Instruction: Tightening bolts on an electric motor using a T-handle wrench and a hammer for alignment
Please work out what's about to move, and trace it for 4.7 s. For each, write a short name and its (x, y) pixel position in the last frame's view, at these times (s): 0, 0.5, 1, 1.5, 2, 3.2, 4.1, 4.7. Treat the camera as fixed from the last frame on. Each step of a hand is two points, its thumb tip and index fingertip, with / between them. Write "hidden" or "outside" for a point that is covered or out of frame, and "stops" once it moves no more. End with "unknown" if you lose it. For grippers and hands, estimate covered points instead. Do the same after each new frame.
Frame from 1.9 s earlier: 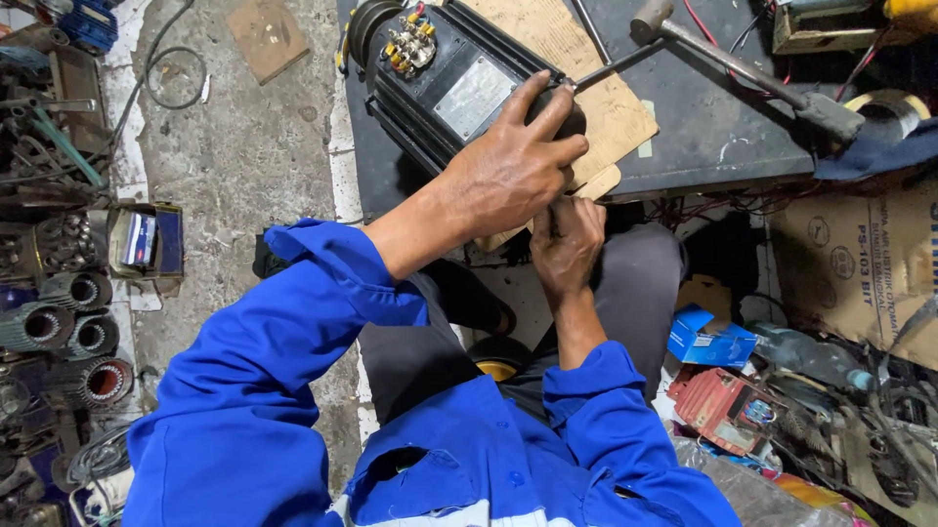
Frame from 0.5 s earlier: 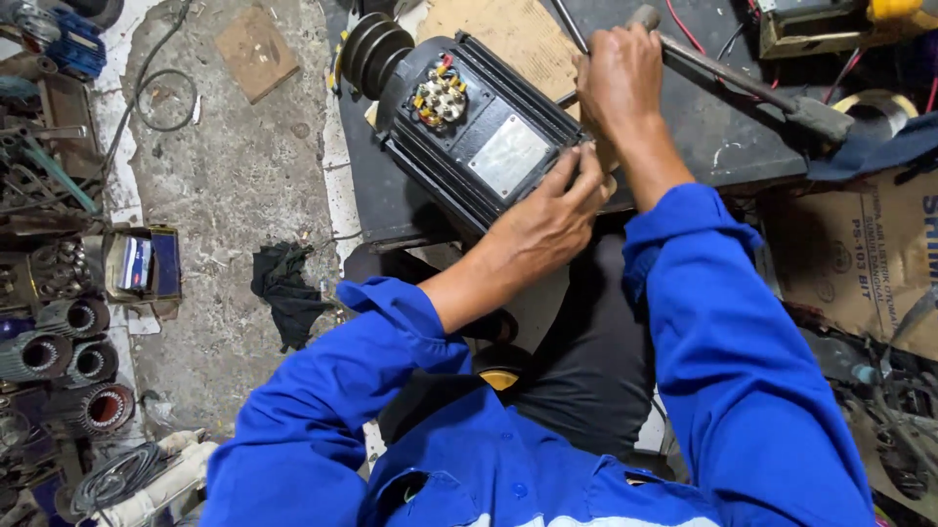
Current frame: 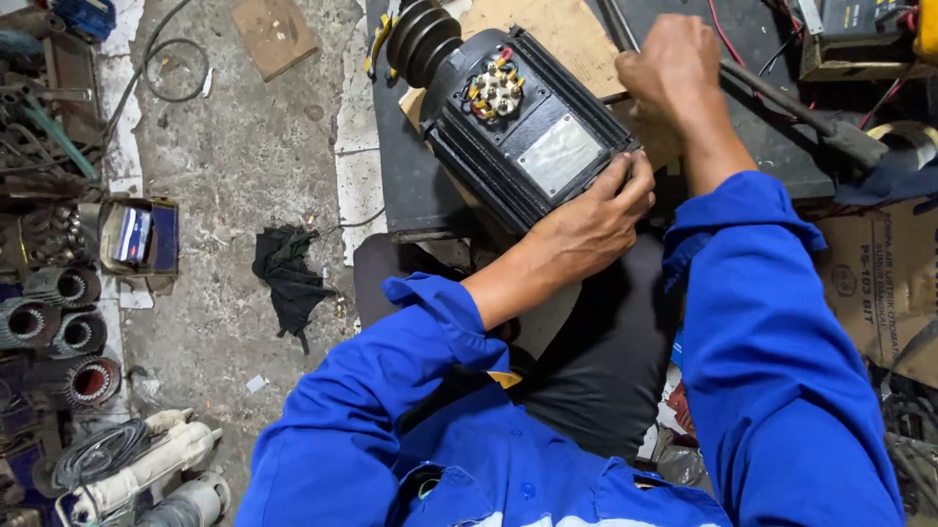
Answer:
T-handle socket wrench: (620, 26) (699, 83) (753, 286) (711, 358) (680, 354) (672, 349) (675, 356) (663, 345)
black electric motor: (525, 132) (527, 156) (545, 202) stops
left hand: (621, 212)/(623, 175) (618, 228)/(619, 194) (619, 335)/(629, 323) (584, 274)/(592, 242) (570, 272)/(584, 252) (574, 279)/(592, 278) (666, 329)/(677, 327) (665, 326)/(670, 320)
right hand: (635, 55)/(662, 55) (760, 107)/(729, 112) (820, 349)/(812, 347) (791, 428)/(778, 426) (755, 396)/(743, 393) (703, 382)/(710, 369) (743, 429)/(796, 407) (714, 424)/(757, 396)

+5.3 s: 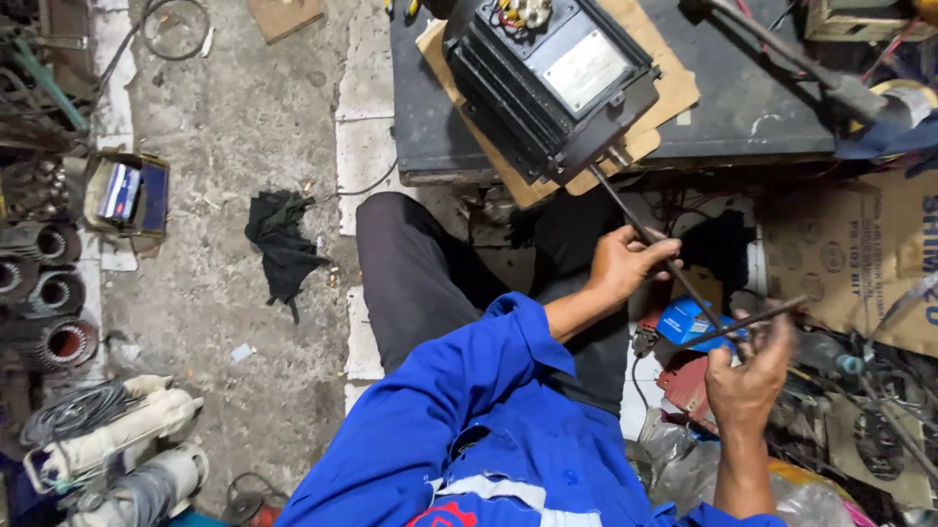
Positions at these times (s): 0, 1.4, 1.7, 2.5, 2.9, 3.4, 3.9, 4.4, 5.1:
T-handle socket wrench: (668, 261) (663, 260) (663, 262) (668, 257) (666, 261) (666, 257) (668, 264) (668, 261) (660, 280)
left hand: (668, 247)/(662, 242) (652, 234)/(654, 228) (652, 234)/(652, 229) (648, 225)/(653, 225) (643, 221)/(650, 222) (642, 221)/(647, 220) (635, 214)/(644, 213) (623, 202)/(632, 200) (616, 224)/(640, 227)
right hand: (733, 347)/(773, 309) (740, 316)/(736, 312) (691, 331)/(718, 312) (726, 337)/(729, 308) (746, 317)/(717, 318) (707, 330)/(721, 311) (717, 347)/(733, 309) (752, 308)/(714, 316) (738, 371)/(743, 362)

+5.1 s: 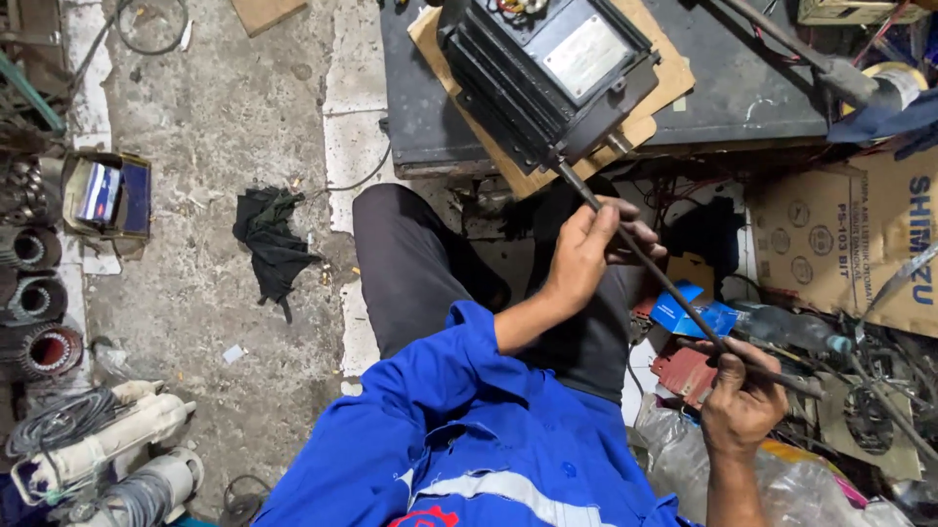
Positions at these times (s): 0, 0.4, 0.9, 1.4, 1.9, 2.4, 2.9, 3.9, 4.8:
T-handle socket wrench: (652, 268) (657, 277) (665, 267) (662, 267) (664, 269) (662, 273) (663, 272) (671, 277) (670, 278)
left hand: (610, 212)/(633, 215) (604, 203)/(639, 198) (644, 239)/(654, 237) (637, 235)/(649, 232) (639, 231)/(654, 228) (640, 232)/(652, 229) (636, 226)/(647, 224) (629, 219)/(646, 214) (627, 217)/(639, 213)
right hand: (727, 355)/(731, 346) (717, 358)/(726, 351) (750, 366)/(791, 329) (781, 349)/(727, 357) (769, 367)/(750, 354) (722, 372)/(753, 348) (748, 388)/(787, 349) (792, 361)/(751, 361) (764, 383)/(816, 352)

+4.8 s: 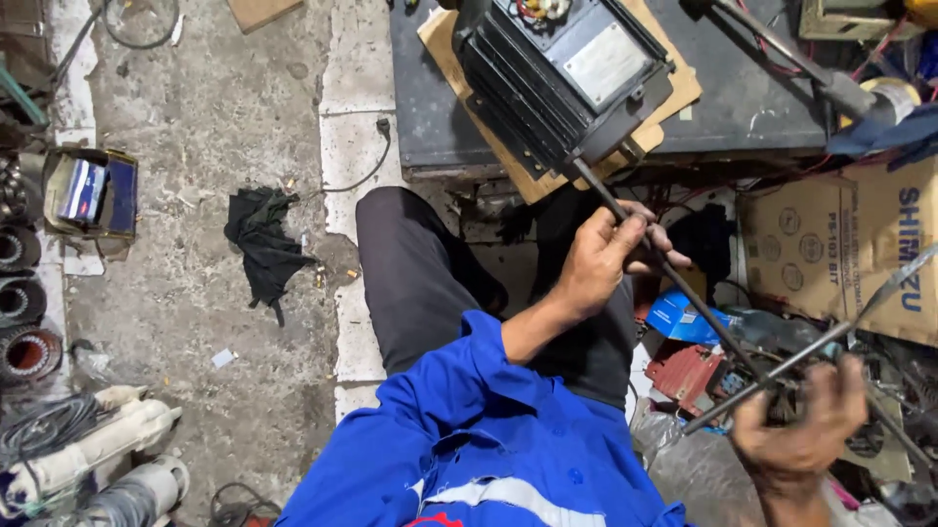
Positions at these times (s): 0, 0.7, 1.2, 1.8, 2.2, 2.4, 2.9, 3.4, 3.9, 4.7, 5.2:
T-handle socket wrench: (679, 281) (680, 279) (685, 278) (682, 289) (685, 291) (682, 288) (684, 282) (697, 281) (672, 280) (666, 279) (664, 274)
left hand: (639, 220)/(651, 216) (638, 215)/(649, 211) (631, 212)/(646, 209) (623, 205)/(644, 202) (621, 203)/(640, 202) (623, 204)/(638, 202) (624, 202)/(640, 201) (640, 212)/(652, 209) (620, 209)/(642, 211) (615, 203)/(642, 196) (619, 203)/(640, 200)
right hand: (768, 387)/(822, 356) (757, 398)/(812, 356) (812, 376)/(781, 364) (796, 373)/(753, 371) (791, 364)/(745, 364) (768, 381)/(787, 342) (723, 373)/(765, 349) (754, 378)/(787, 356) (743, 359)/(751, 352) (729, 356)/(749, 339) (738, 356)/(743, 344)

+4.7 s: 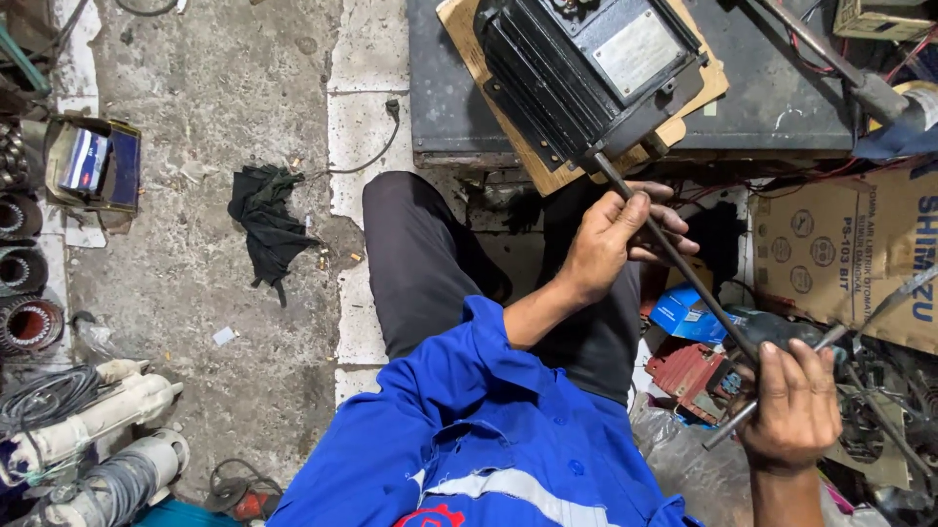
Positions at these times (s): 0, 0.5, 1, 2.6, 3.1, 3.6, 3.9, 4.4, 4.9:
T-handle socket wrench: (695, 281) (693, 276) (711, 276) outside stops
metal hammer: (818, 44) (818, 44) (818, 44) outside outside (801, 164) (730, 213) (657, 216) (593, 240)
black electric motor: (589, 63) (589, 63) (589, 63) (589, 63) (589, 63) (561, 55) stops
left hand: (638, 198)/(666, 192) (643, 198)/(664, 195) (634, 197)/(654, 190) (594, 157)/(585, 143) (508, 53)/(508, 47) outside outside outside unknown
right hand: (745, 358)/(767, 342) (755, 359)/(761, 346) (787, 363)/(789, 348) outside outside (774, 205)/(744, 197) (712, 242)/(686, 235) (629, 235)/(608, 242) (585, 248)/(558, 256)

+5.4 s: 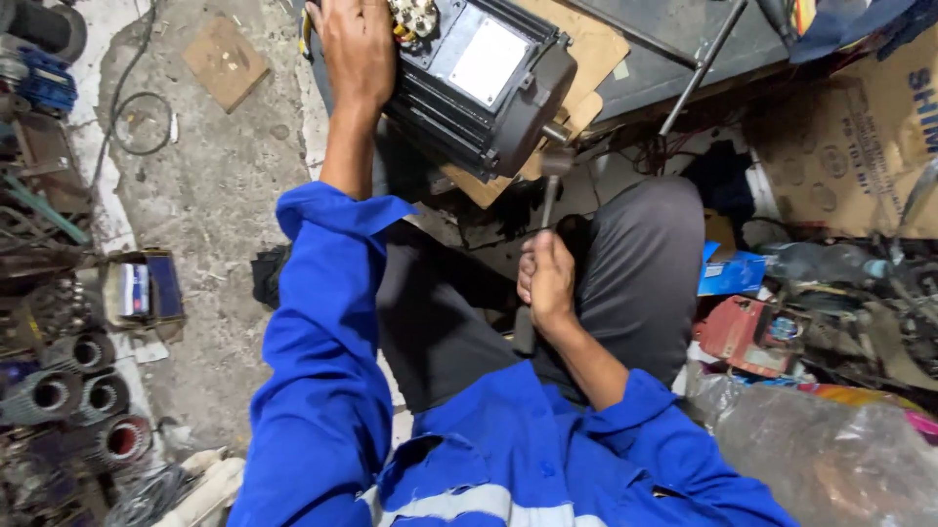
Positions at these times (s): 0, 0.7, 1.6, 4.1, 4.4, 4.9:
metal hammer: (544, 227) (576, 183) (603, 156) (556, 177) (681, 30) outside
black electric motor: (457, 70) (451, 64) (450, 59) (463, 62) (452, 55) (480, 56)
right hand: (548, 231)/(532, 248) (581, 176)/(558, 200) (614, 152)/(581, 170) (562, 176)/(541, 211) (678, 50)/(682, 83) outside

